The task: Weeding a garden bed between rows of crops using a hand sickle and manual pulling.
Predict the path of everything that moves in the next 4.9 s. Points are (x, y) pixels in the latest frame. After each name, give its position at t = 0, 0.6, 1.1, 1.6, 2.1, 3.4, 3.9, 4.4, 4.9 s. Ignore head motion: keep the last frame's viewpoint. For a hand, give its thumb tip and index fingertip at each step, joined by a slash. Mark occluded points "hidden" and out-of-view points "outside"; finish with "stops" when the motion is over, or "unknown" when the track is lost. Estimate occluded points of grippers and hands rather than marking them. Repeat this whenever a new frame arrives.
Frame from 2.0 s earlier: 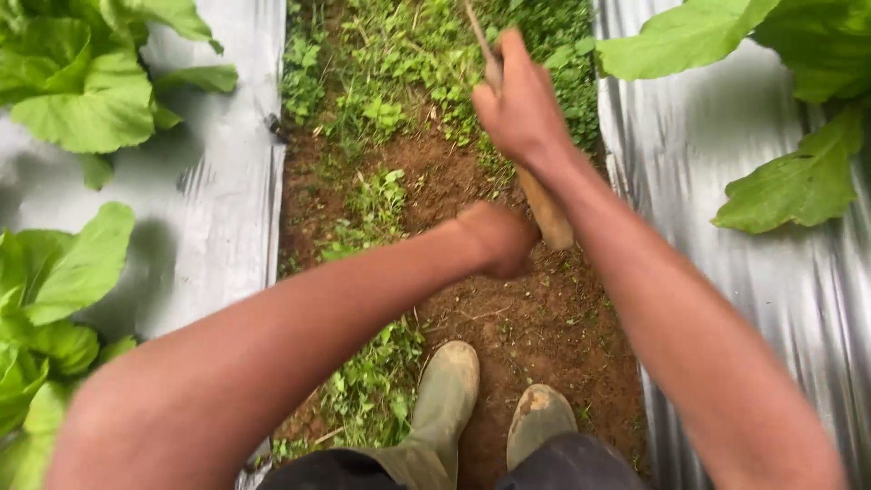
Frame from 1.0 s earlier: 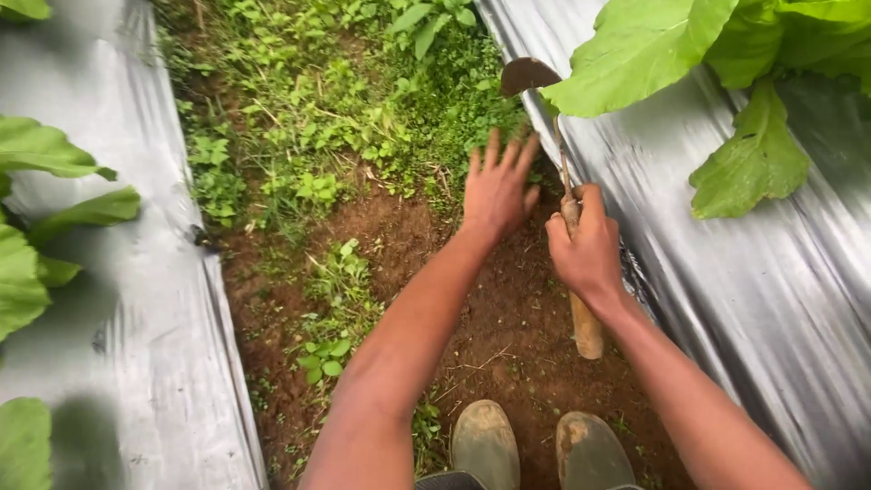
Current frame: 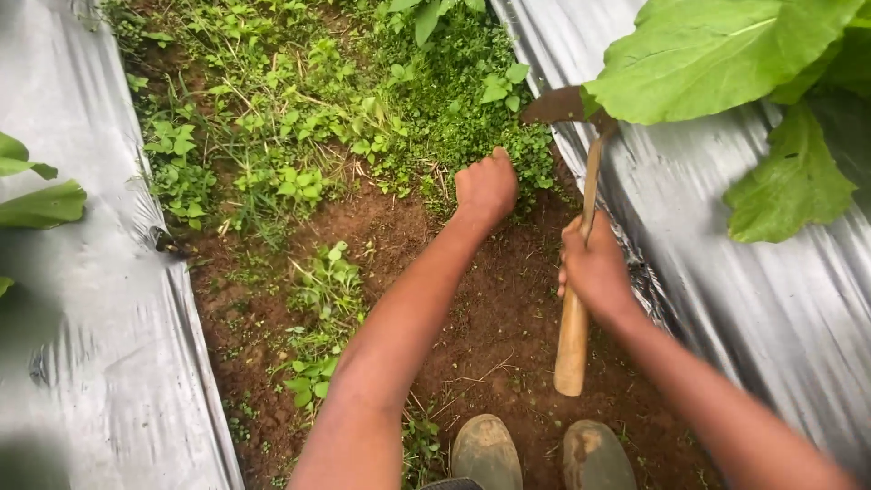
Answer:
hand sickle with wooden handle: (588, 218) (600, 216) (600, 221) (594, 231) (596, 235) (585, 238) (580, 255) (572, 264) (566, 268)
left hand: (501, 177)/(495, 164) (501, 181)/(497, 178) (497, 188)/(492, 188) (500, 204)/(492, 206) (493, 220)/(490, 206) (515, 189)/(486, 190) (491, 213)/(485, 212) (462, 223)/(478, 213) (460, 225)/(475, 221)
right hand: (569, 231)/(565, 229) (566, 250)/(561, 247) (557, 263)/(554, 260) (556, 271)/(554, 265) (561, 275)/(559, 269) (559, 279)/(556, 272) (555, 295)/(553, 289) (546, 304)/(544, 300) (546, 303)/(542, 303)

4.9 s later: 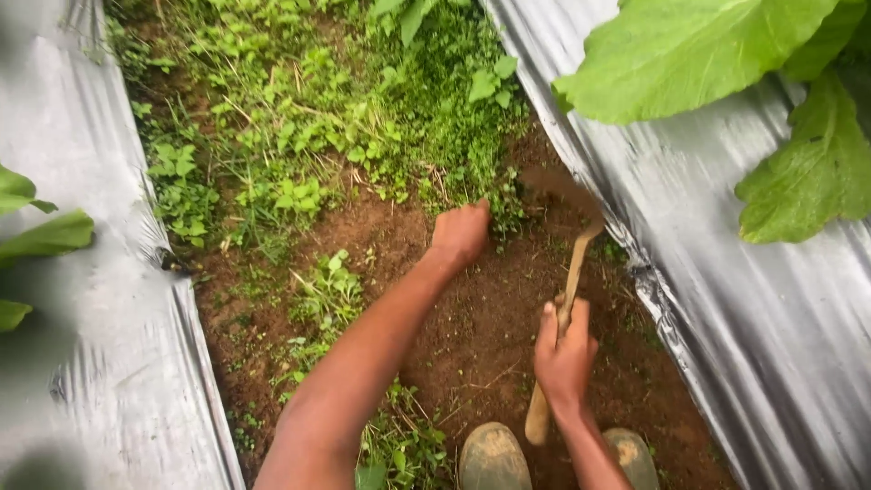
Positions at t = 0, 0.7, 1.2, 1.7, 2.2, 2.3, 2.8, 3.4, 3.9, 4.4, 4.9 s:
hand sickle with wooden handle: (573, 276) (573, 280) (572, 290) (577, 294) (592, 301) (603, 290) (620, 268) (588, 232) (560, 232) (550, 244) (558, 252)
left hand: (464, 232)/(480, 227) (481, 238)/(485, 227) (468, 244)/(482, 234) (470, 244)/(484, 232) (528, 219)/(508, 179) (536, 222)/(514, 185) (517, 208)/(522, 202) (503, 176)/(483, 141) (486, 194)/(490, 186) (488, 198)/(489, 192) (489, 200)/(489, 203)
right hand: (552, 314)/(548, 315) (551, 311)/(553, 303) (563, 324)/(562, 317) (565, 334)/(564, 319) (570, 341)/(571, 325) (575, 328)/(579, 312) (592, 301)/(597, 285) (569, 272)/(566, 256) (549, 270)/(548, 251) (541, 279)/(541, 262) (546, 287)/(548, 268)

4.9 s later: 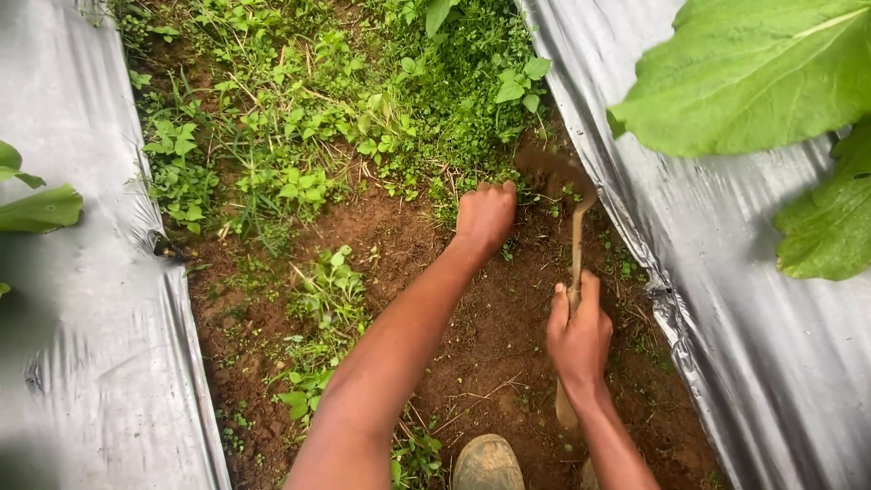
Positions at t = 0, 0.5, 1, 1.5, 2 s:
hand sickle with wooden handle: (577, 259) (589, 257) (588, 268) (578, 265) (570, 281)
left hand: (504, 199)/(503, 201) (501, 206)/(501, 209) (489, 219)/(498, 213) (497, 225)/(499, 223) (494, 237)/(493, 220)
right hand: (563, 293)/(565, 275) (569, 296)/(575, 278) (565, 302)/(570, 283) (553, 301)/(561, 281) (544, 316)/(549, 301)

